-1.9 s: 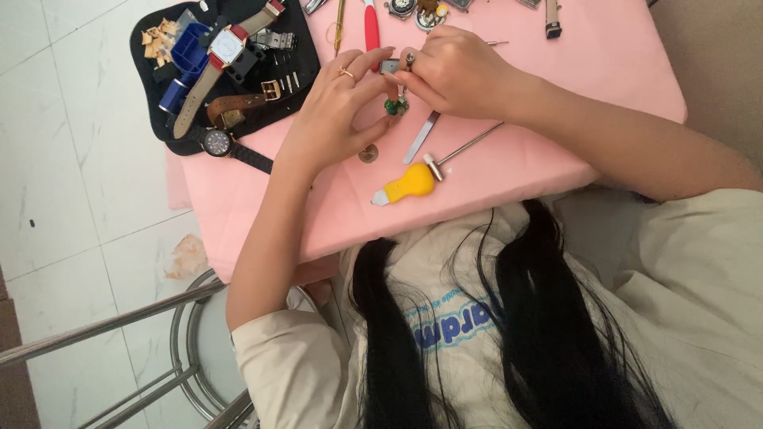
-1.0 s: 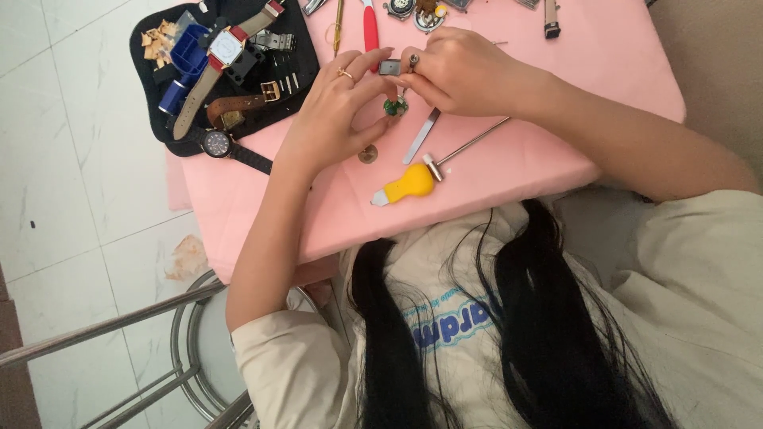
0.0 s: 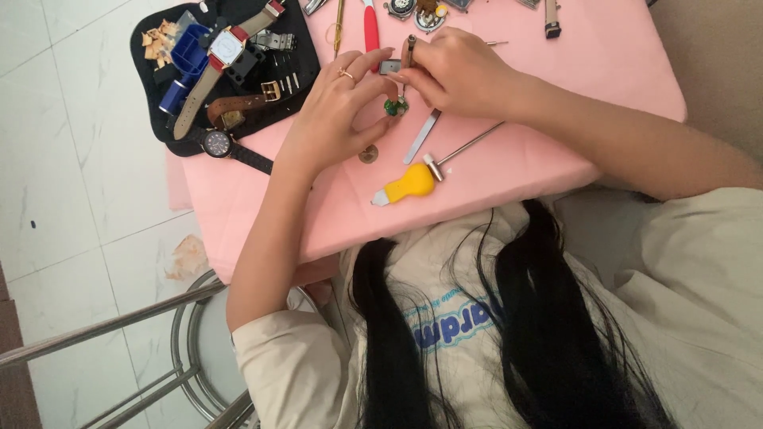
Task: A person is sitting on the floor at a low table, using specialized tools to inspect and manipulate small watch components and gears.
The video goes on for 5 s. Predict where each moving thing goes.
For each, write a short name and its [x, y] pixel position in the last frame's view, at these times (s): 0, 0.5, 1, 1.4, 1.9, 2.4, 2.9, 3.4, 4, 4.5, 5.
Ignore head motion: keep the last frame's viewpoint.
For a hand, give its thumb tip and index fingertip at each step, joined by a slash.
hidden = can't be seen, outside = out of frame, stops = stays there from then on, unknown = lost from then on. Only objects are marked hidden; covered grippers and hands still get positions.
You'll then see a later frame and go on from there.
right hand: [405, 73]/[413, 70] [399, 74]/[406, 69] [402, 74]/[416, 74] [397, 73]/[407, 71] [407, 75]/[426, 79] [398, 77]/[402, 69] [395, 65]/[423, 65] [403, 71]/[416, 66] [402, 75]/[415, 71] [401, 74]/[405, 71] [403, 69]/[418, 69]

